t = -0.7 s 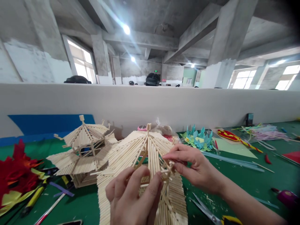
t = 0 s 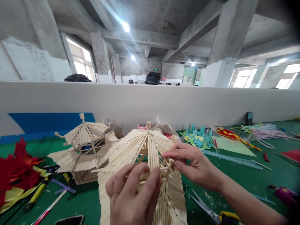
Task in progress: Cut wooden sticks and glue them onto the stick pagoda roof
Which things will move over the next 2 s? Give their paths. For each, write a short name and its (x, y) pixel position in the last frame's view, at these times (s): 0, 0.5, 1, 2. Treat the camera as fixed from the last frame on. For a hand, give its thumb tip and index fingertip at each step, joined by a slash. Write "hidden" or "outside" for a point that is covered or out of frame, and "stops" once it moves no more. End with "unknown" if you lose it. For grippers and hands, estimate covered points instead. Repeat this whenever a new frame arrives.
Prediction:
left hand: (152, 180)/(156, 170) (153, 179)/(158, 169) (153, 179)/(158, 170) outside
right hand: (172, 162)/(161, 159) (173, 161)/(162, 158) (173, 161)/(161, 157) (212, 192)/(215, 191)

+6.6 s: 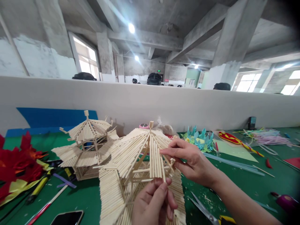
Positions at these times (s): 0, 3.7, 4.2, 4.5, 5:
scissors with red and yellow handles: (217, 219) (217, 219) (217, 219) (217, 219) outside
right hand: (174, 161)/(159, 154) (175, 160)/(160, 155) (190, 150)/(187, 143) (232, 194)/(236, 202) outside

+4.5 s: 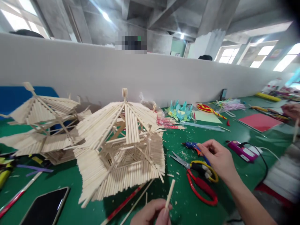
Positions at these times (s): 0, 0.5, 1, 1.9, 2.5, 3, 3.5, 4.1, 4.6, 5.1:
scissors with red and yellow handles: (195, 172) (189, 179) (193, 174) (182, 204) outside (162, 215) (165, 217) outside outside outside
short wooden stick: hidden (160, 203) (163, 206) (161, 203) (173, 218) (151, 198) (150, 198) (161, 207) (147, 203) (156, 210)
right hand: (199, 146)/(201, 151) (202, 173)/(200, 169) (211, 163)/(211, 154) (196, 212)/(194, 191) outside/(184, 212) (179, 212)/(173, 201) (184, 215)/(178, 200) outside/(174, 208) outside/(195, 207) unknown

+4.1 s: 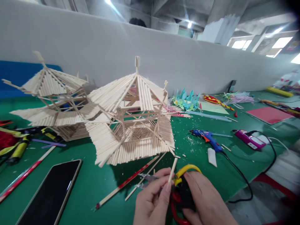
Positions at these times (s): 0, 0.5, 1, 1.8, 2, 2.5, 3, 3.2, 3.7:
scissors with red and yellow handles: (176, 189) (206, 191) (201, 193) (193, 197) (193, 197) (193, 203) (190, 204) (189, 204) (185, 200)
short wooden stick: (172, 173) (159, 169) (167, 176) (168, 177) (168, 176) (171, 181) (171, 181) (170, 181) (167, 177)
left hand: (175, 186)/(176, 181) (161, 179)/(165, 184) (165, 186)/(168, 188) (164, 187)/(167, 198) (164, 188)/(167, 197) (165, 193)/(174, 197) unknown
right hand: (193, 204)/(182, 179) (214, 200)/(202, 180) unknown

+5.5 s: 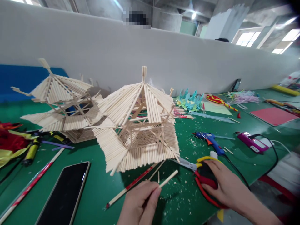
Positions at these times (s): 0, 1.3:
short wooden stick: (166, 181) (156, 189)
left hand: (161, 190)/(163, 201) (152, 190)/(154, 195)
right hand: (206, 180)/(204, 165) (173, 179)/(170, 188)

